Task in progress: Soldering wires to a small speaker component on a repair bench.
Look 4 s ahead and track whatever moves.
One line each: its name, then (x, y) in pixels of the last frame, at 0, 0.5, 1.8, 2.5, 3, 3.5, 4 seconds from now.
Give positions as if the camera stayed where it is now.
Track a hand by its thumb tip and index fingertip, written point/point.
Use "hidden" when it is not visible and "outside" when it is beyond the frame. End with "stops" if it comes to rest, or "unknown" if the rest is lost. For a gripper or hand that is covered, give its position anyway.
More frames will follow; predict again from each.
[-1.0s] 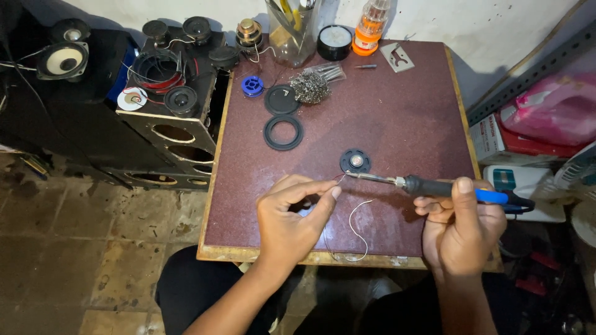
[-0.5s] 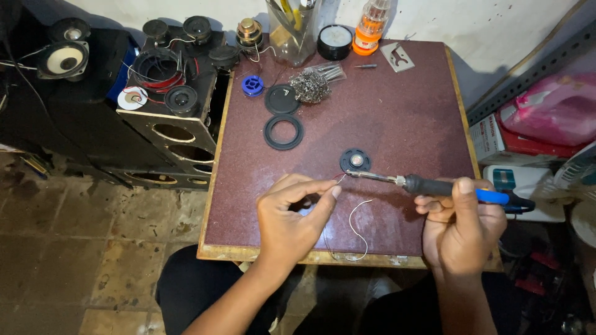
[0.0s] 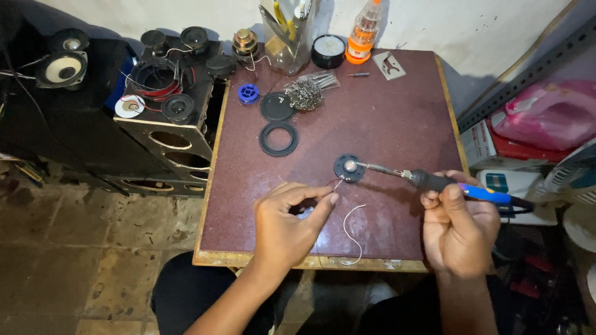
blue-handled soldering iron: (440, 184) (448, 185) (463, 182) (434, 200) (430, 200) (427, 198) (426, 197)
small round black speaker: (349, 168) (349, 168) (363, 165) stops
thin red lead wire: (332, 186) (335, 185) (347, 162) (344, 171) stops
left hand: (336, 196)/(333, 192) (335, 192)/(336, 188) (349, 166)/(347, 165) (341, 179)/(341, 176) stops
right hand: (451, 187)/(451, 177) (450, 176)/(444, 179) (467, 179)/(463, 175) (434, 197)/(439, 200) (430, 198)/(435, 198) (427, 195)/(431, 198) (427, 194)/(429, 198)

